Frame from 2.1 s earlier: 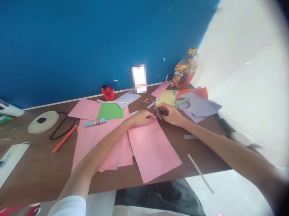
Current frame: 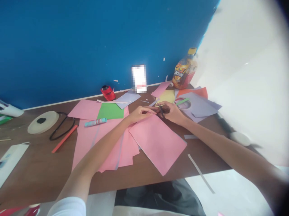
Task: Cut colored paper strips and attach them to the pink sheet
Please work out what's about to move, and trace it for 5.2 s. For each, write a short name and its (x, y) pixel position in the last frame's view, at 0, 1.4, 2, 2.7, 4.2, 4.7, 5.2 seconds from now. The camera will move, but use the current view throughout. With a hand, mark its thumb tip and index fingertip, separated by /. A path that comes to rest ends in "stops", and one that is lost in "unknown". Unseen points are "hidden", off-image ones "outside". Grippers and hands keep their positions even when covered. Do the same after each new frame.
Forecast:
pink paper sheet: (158, 141) (158, 135) (156, 136) (155, 136) (152, 117) (154, 118) (158, 100)
black-handled scissors: (160, 108) (163, 106) (158, 112) (158, 112) (168, 101) (167, 102) hidden
left hand: (154, 115)/(158, 115) (151, 110)/(151, 108) (150, 110)/(148, 108) (151, 111)/(145, 108) (138, 98)/(137, 99) (149, 106)/(151, 98) (147, 106)/(150, 113)
right hand: (159, 115)/(157, 106) (163, 113)/(161, 108) (163, 117)/(159, 112) (163, 117)/(157, 113) (165, 108)/(166, 104) (163, 109)/(165, 104) unknown

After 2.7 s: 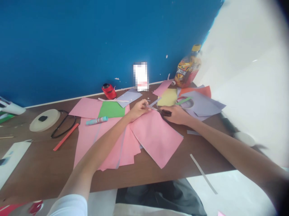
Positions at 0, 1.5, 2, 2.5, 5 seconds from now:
pink paper sheet: (157, 136) (153, 115) (155, 117) (160, 99) (139, 88)
black-handled scissors: (159, 111) (170, 100) (169, 101) hidden (167, 102)
left hand: (152, 110)/(147, 107) (139, 96)/(138, 97) (151, 104)/(152, 97) (149, 104)/(151, 112) (139, 98)/(139, 98)
right hand: (164, 116)/(159, 112) (167, 107)/(168, 102) (165, 108)/(167, 103) unknown

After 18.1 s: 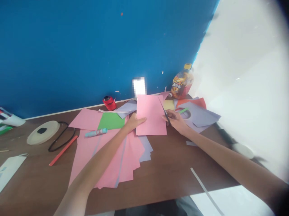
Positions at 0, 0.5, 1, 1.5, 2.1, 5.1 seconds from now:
pink paper sheet: (151, 115) (149, 112) (146, 109) (143, 106) (143, 105) (147, 109)

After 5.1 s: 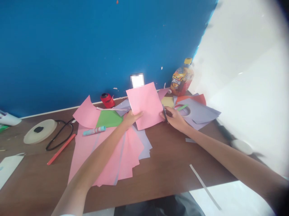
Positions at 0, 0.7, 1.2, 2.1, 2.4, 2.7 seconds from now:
pink paper sheet: (145, 106) (148, 109) (140, 103) (143, 103) (139, 101) (139, 100)
left hand: (145, 114)/(144, 110) (145, 115)/(144, 111) (140, 109)/(137, 105) (143, 112)/(141, 109) (140, 110)/(139, 105) (140, 109)/(138, 106)

